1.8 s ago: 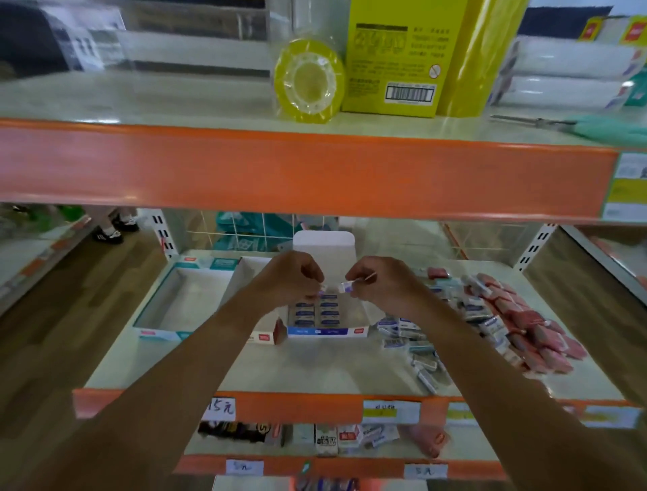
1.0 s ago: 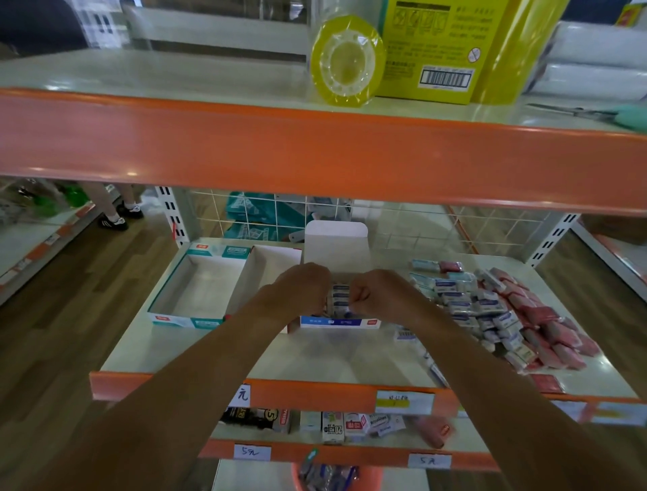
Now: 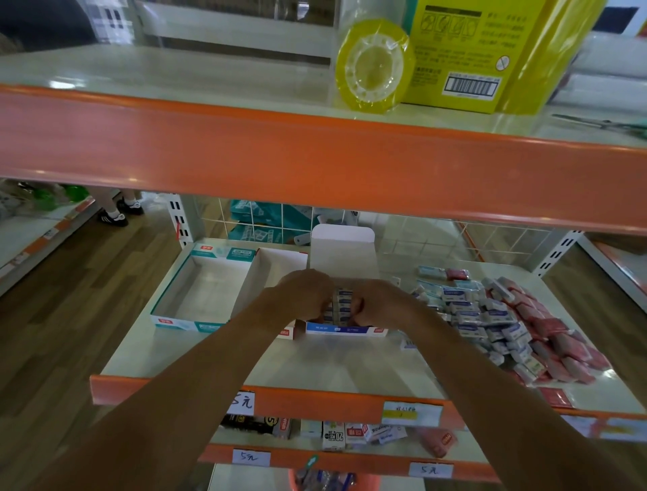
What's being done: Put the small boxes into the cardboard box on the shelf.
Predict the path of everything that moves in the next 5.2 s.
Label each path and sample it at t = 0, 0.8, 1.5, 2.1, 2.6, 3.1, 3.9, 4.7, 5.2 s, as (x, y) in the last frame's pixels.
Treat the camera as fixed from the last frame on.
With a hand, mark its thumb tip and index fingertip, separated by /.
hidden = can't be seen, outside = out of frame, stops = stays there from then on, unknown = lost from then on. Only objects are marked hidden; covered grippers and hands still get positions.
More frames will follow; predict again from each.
small white and blue box: hidden hidden hidden hidden hidden (433, 286) (361, 282) (356, 297) hidden
small white and blue box: hidden hidden hidden hidden (471, 315) (455, 283) (391, 281) (370, 287) (367, 288)
left hand: (332, 305)/(332, 290) (341, 300)/(338, 289) (442, 296)/(436, 282) (444, 310)/(440, 306) (454, 318)/(449, 311) (441, 290)/(443, 275) (360, 289)/(359, 276) (352, 295)/(351, 290) (356, 290)/(354, 293)
right hand: (354, 317)/(346, 304) (349, 306)/(348, 294) (462, 299)/(457, 287) (472, 316)/(464, 304) (470, 317)/(467, 307) (457, 288)/(451, 277) (393, 285)/(393, 276) (372, 287)/(373, 279) (372, 284)/(374, 282)

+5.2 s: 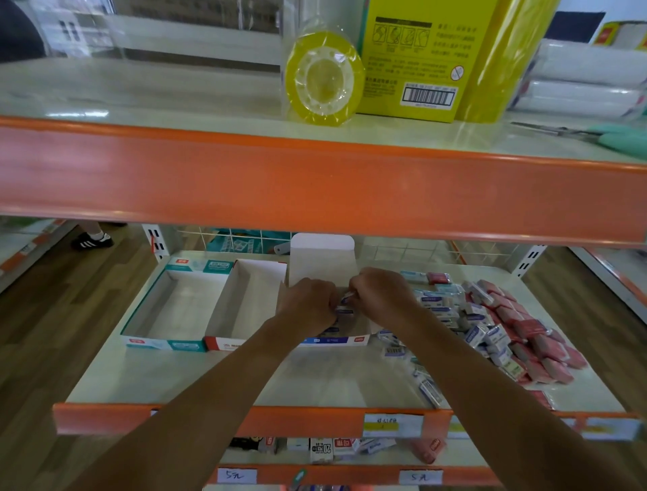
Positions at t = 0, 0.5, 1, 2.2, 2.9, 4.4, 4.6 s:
small white and blue box: hidden hidden hidden hidden hidden (348, 283) (338, 293)
small white and blue box: hidden hidden hidden hidden hidden (389, 280) (372, 289)
left hand: (336, 300)/(334, 303) (346, 296)/(348, 296) (347, 294)/(347, 294) (340, 303)/(333, 295) (413, 308)/(412, 306) (362, 299)/(355, 281) (343, 299)/(336, 281)
right hand: (352, 292)/(354, 290) (351, 294)/(354, 292) (351, 303)/(350, 296) (351, 299)/(348, 297) (426, 313)/(421, 309) (384, 289)/(379, 275) (374, 285)/(375, 282)

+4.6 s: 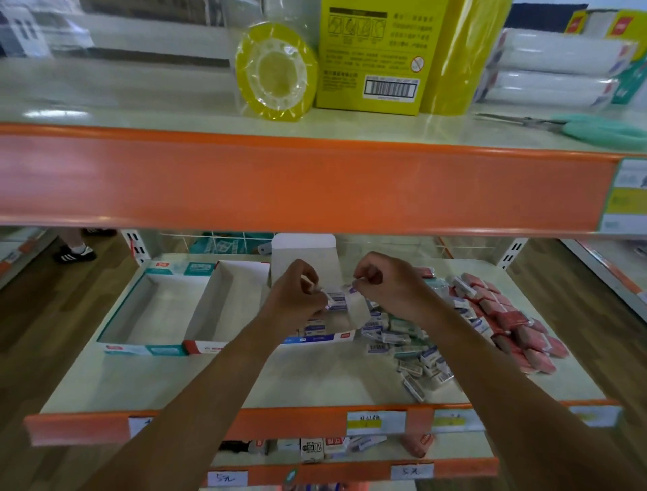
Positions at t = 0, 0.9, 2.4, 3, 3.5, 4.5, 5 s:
small white and blue box: (319, 292) (314, 314) hidden hidden hidden hidden hidden
small white and blue box: (354, 286) (338, 307) (332, 304) (333, 311) hidden hidden hidden
small white and blue box: hidden hidden hidden hidden hidden (392, 331) (380, 291)
left hand: (324, 298)/(317, 280) (321, 320)/(316, 311) (336, 307)/(334, 295) (330, 314)/(322, 306) (330, 306)/(321, 295) (372, 309)/(374, 306) (352, 306)/(353, 305)
right hand: (356, 283)/(356, 279) (340, 311)/(340, 305) (339, 302)/(338, 295) (344, 315)/(339, 305) (340, 310)/(337, 301) (384, 339)/(388, 335) (380, 294)/(377, 289)

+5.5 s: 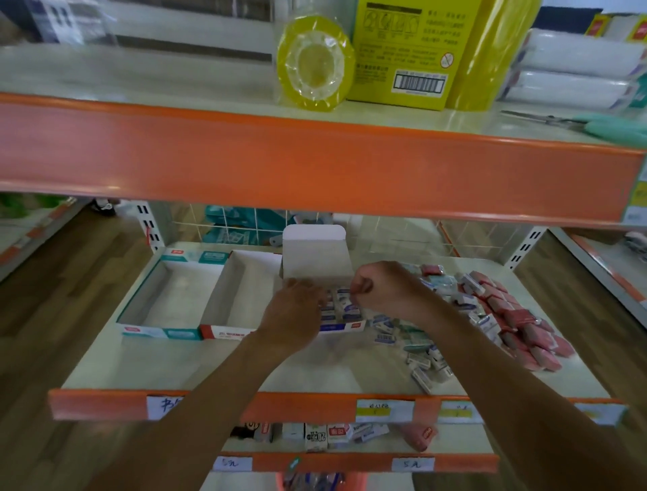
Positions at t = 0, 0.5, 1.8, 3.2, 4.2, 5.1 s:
small white and blue box: hidden hidden hidden hidden (399, 294) (309, 265)
small white and blue box: hidden hidden hidden (443, 327) (443, 283) (353, 271)
left hand: (330, 298)/(328, 291) (324, 306)/(326, 298) (324, 307)/(322, 293) (425, 310)/(426, 299) (405, 301)/(402, 295) (323, 281)/(314, 261)
right hand: (353, 299)/(352, 297) (352, 311)/(357, 311) (347, 309)/(340, 298) (437, 333)/(430, 324) (451, 283)/(440, 279) (356, 278)/(351, 268)

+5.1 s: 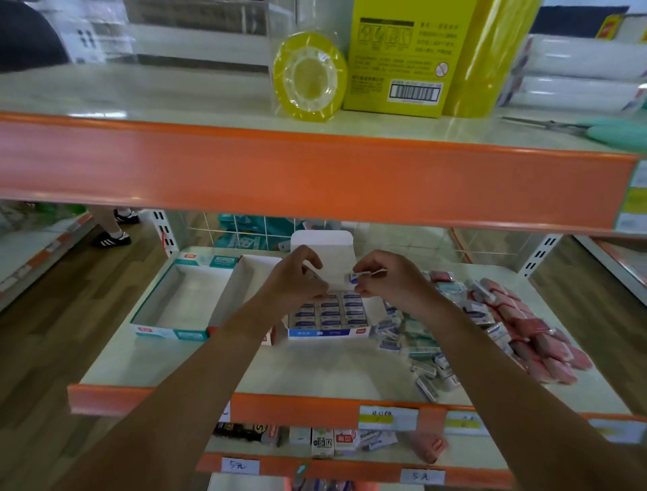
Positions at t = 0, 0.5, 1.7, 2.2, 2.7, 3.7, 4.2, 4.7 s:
small white and blue box: (314, 270) (314, 288) (308, 294) (307, 294) (306, 293) (306, 293) (306, 293) hidden
small white and blue box: (358, 276) (337, 288) (329, 294) (330, 293) (331, 292) (331, 292) hidden hidden
small white and blue box: hidden hidden hidden hidden hidden (406, 295) (396, 282) (355, 276)
left hand: (328, 286)/(319, 266) (321, 285)/(311, 279) (318, 291)/(310, 288) (371, 279)/(370, 272) (419, 289)/(418, 282) (396, 296)/(403, 293) (386, 281)/(391, 287) (354, 285)/(352, 281)
right hand: (362, 283)/(356, 273) (339, 290)/(340, 282) (337, 293)/(326, 291) (401, 283)/(392, 269) (431, 289)/(426, 282) (427, 291)/(421, 286) (422, 258)/(413, 258) (377, 260)/(379, 259)

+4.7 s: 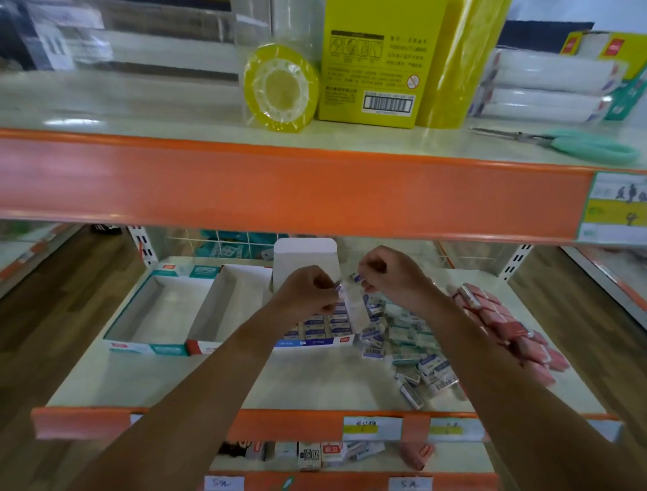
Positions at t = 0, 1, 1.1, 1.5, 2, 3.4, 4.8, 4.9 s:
small white and blue box: (338, 284) (297, 304) (297, 305) (294, 310) hidden hidden hidden hidden
small white and blue box: (356, 278) (325, 291) (324, 296) (321, 301) (312, 304) hidden (314, 302) (314, 302)
left hand: (336, 293)/(335, 289) (302, 303)/(293, 296) (305, 305)/(295, 295) (306, 307)/(297, 294) (299, 304)/(292, 298) (359, 311)/(357, 312) (363, 355)/(362, 348) (360, 351)/(361, 342)
right hand: (360, 267)/(361, 267) (325, 299)/(321, 285) (325, 300)/(320, 289) (323, 311)/(320, 297) (314, 311)/(314, 300) (379, 315)/(379, 302) (374, 332)/(379, 324) (382, 326)/(386, 321)

